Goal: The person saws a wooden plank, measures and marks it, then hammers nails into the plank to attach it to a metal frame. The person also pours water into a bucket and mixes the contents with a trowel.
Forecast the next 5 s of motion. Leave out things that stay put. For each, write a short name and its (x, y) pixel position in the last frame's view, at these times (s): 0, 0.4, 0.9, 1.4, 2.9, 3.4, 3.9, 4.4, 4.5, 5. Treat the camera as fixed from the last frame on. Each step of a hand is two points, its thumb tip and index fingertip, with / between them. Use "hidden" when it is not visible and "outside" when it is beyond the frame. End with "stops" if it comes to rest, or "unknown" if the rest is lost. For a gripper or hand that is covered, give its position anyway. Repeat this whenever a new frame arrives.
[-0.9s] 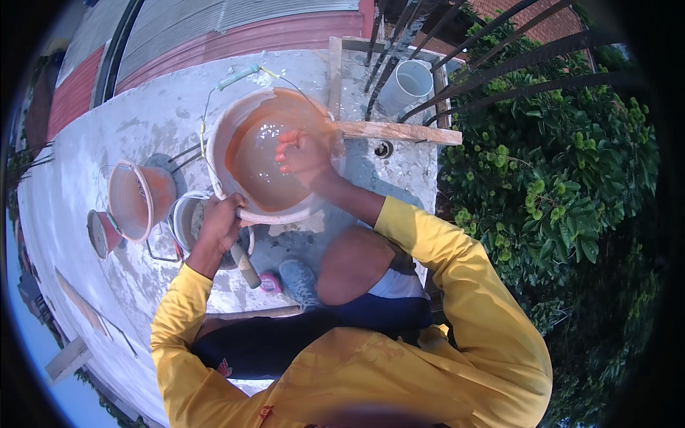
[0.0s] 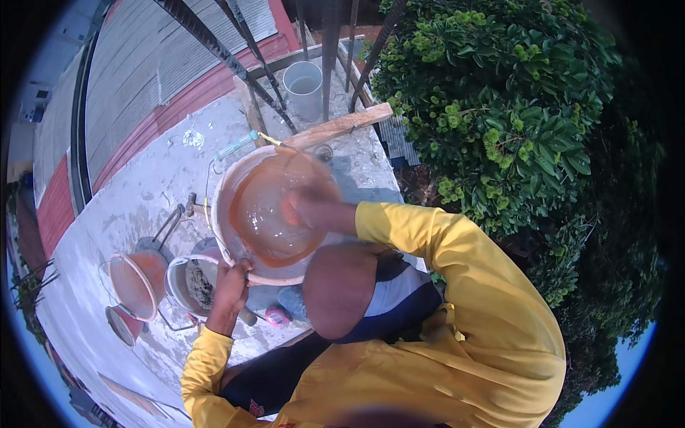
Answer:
orange plastic water bucket: (276, 214) (297, 208) (291, 211) (288, 215) (248, 240) (179, 334) (203, 394) (255, 405) (263, 402) (249, 403)
left hand: (246, 263)/(248, 255) (265, 256)/(268, 246) (261, 257)/(264, 249) (261, 261)/(262, 250) (236, 296)/(236, 282) (203, 396)/(202, 388) (237, 422)/(236, 419) (280, 414)/(277, 406) (286, 410)/(283, 402) (292, 408)/(288, 405)
right hand: (285, 196)/(282, 205) (324, 156)/(316, 167) (317, 2)/(302, 7) (312, 7)/(297, 15) (296, 126)/(299, 119) (318, 172)/(321, 164) (276, 181)/(259, 184) (243, 232)/(237, 229) (237, 263)/(231, 260) (235, 385)/(233, 384)

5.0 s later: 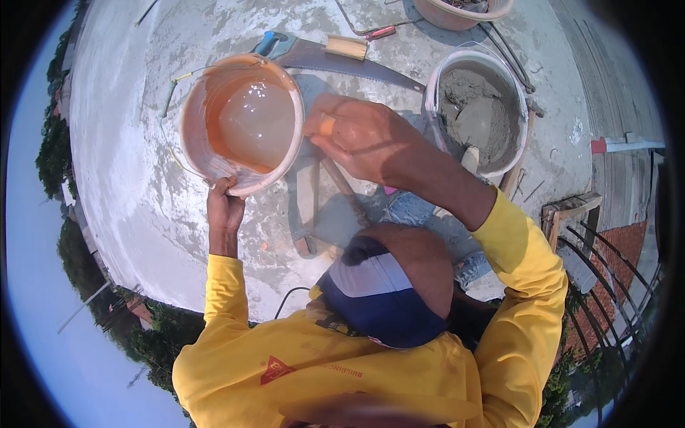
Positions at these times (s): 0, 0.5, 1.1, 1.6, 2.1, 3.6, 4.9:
orange plastic water bucket: (242, 124) (336, 123) (238, 136) (226, 148) stops
white bucket of mortar: (477, 113) (477, 113) (477, 113) (477, 113) (475, 110) (489, 132) (504, 142)
trowel with wooden handle: (471, 156) (471, 156) (469, 157) (518, 163) (509, 137) (517, 192) (534, 144)
left hand: (230, 181)/(230, 170) (275, 172)/(278, 154) (225, 175)/(229, 170) (224, 183)/(244, 179) (454, 68)/(454, 68) (455, 78)/(458, 82) (493, 98)/(488, 89)
right hand: (331, 141)/(325, 132) (329, 122)/(342, 135) (458, 162)/(475, 144) (524, 183)/(532, 160) (504, 170)/(509, 149) (509, 195)/(503, 205) (541, 180)/(549, 160)

